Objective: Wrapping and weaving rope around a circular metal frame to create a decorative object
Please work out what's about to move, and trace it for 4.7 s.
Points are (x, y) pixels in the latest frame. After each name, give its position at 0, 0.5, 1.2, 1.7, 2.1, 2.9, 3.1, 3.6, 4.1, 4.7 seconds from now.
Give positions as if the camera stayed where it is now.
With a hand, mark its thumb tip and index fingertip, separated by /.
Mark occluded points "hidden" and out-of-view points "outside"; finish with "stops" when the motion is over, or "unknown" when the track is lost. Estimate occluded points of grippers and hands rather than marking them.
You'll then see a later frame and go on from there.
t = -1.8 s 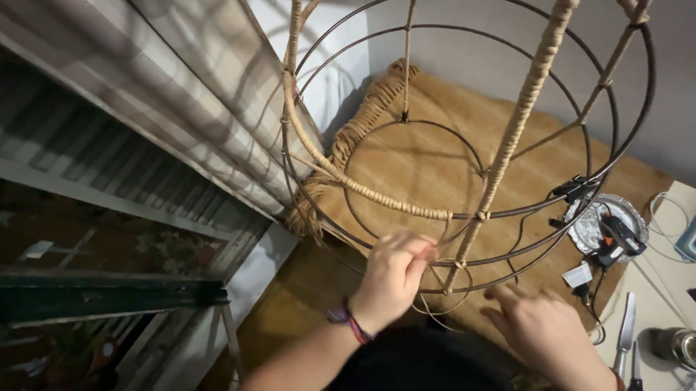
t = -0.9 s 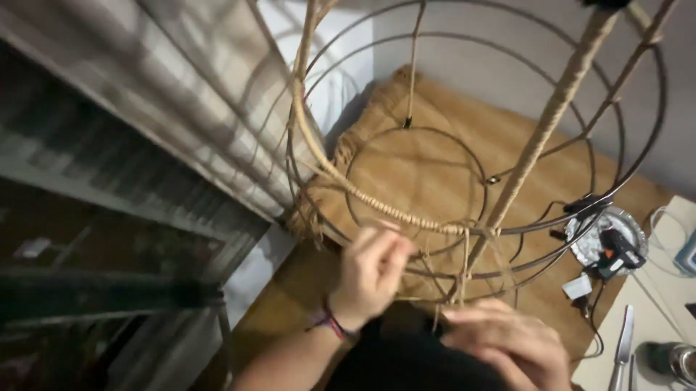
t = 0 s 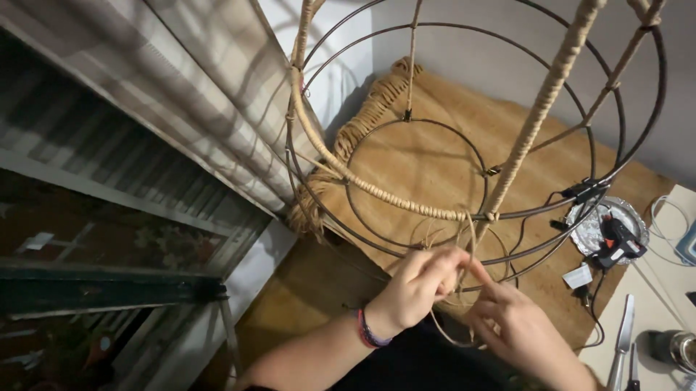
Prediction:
thin tan rope strand: (462, 255) (462, 270) (466, 268) (471, 272) (461, 284) (474, 255) (481, 249) (475, 251) (476, 266) (463, 279)
left hand: (452, 248)/(478, 277) (462, 268)/(473, 298) (470, 268)/(483, 299) (470, 266)/(463, 280) (470, 270)/(488, 320) (480, 281)/(465, 285) (479, 278)/(469, 294) (464, 261)/(479, 274) (455, 258)/(460, 266) (434, 266)/(436, 275)
right hand: (469, 319)/(480, 325) (480, 331)/(491, 331) (480, 323)/(493, 327) (542, 284)/(530, 312) (490, 316)/(506, 322) (518, 312)/(497, 258) (507, 266)/(474, 250) (506, 224)/(475, 202) (448, 308)/(446, 291) (438, 298)/(448, 328)

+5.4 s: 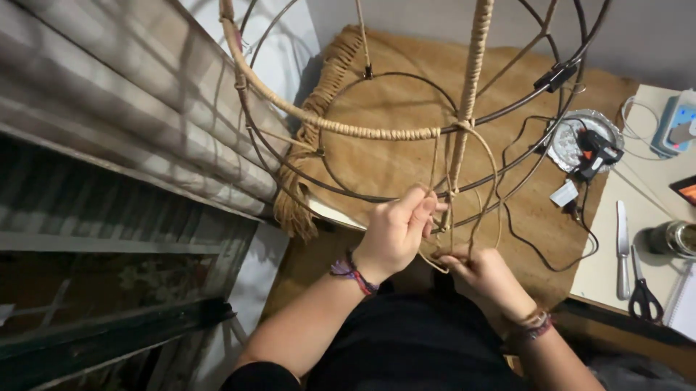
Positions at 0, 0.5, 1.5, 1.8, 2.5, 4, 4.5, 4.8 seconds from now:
thin tan rope strand: (462, 228) (453, 221) (449, 200) (464, 200) (452, 183) (451, 157) (467, 173) (462, 176)
left hand: (431, 200)/(436, 217) (428, 206)/(429, 221) (437, 206)/(443, 234) (447, 209)/(465, 231) (452, 226)/(433, 219) (431, 191)/(453, 170) (448, 178)/(464, 163) (458, 189)/(468, 185)
right hand: (443, 260)/(442, 259) (443, 252)/(441, 256) (535, 246)/(512, 210) (467, 274)/(472, 267) (510, 235)/(466, 197) (488, 240)/(468, 250) (517, 243)/(503, 253) (491, 256)/(481, 266)

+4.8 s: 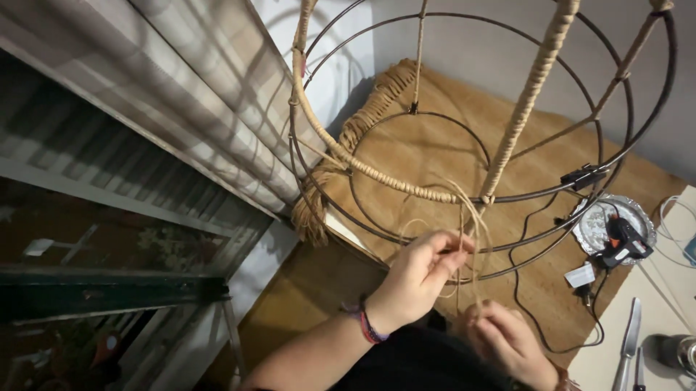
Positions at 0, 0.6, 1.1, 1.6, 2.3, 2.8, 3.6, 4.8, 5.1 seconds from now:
thin tan rope strand: (470, 239) (480, 246) (466, 260) (462, 250) (451, 255) (466, 248) (431, 263) (494, 229) (478, 246)
left hand: (461, 253)/(472, 251) (484, 256)/(451, 273) (467, 246)/(468, 287) (476, 257)/(459, 286) (481, 254)/(481, 262) (471, 275)/(480, 249) (476, 139)/(476, 140) (460, 213)/(463, 237) (455, 229)/(465, 248)
right hand: (479, 321)/(467, 327) (497, 306)/(483, 291) (484, 308)/(492, 309) (489, 297)/(490, 292) (515, 279)/(508, 282) (499, 286)/(497, 290) (490, 321)/(491, 324) (522, 277)/(505, 285) (527, 314)/(516, 310)

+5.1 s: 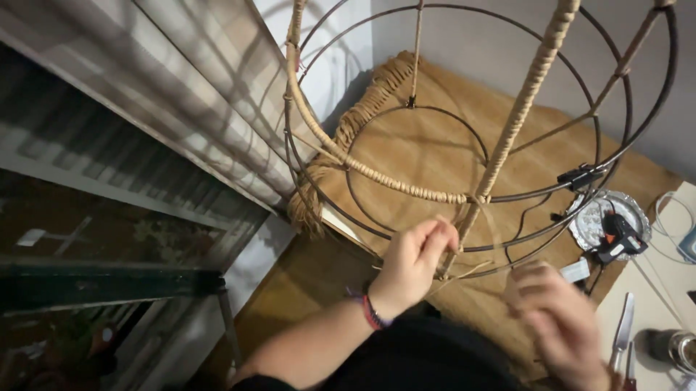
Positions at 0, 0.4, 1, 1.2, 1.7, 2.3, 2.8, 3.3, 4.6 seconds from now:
thin tan rope strand: (473, 244) (465, 240) (461, 257) (474, 235) (458, 264) (489, 233) (472, 254) (470, 279) (458, 246)
left hand: (449, 227)/(460, 246) (488, 260)/(451, 290) (459, 253)/(487, 279) (483, 262)/(461, 279) (488, 270)/(453, 272) (485, 263)/(461, 263) (470, 249)/(456, 272) (472, 254)/(472, 259) (502, 129)/(484, 130)
right hand: (520, 313)/(509, 308) (479, 305)/(471, 260) (492, 307)/(501, 294) (506, 280)/(488, 260) (524, 281)/(497, 248) (525, 293)/(498, 272) (488, 271)/(471, 242) (579, 275)/(562, 298) (477, 182)/(484, 166)

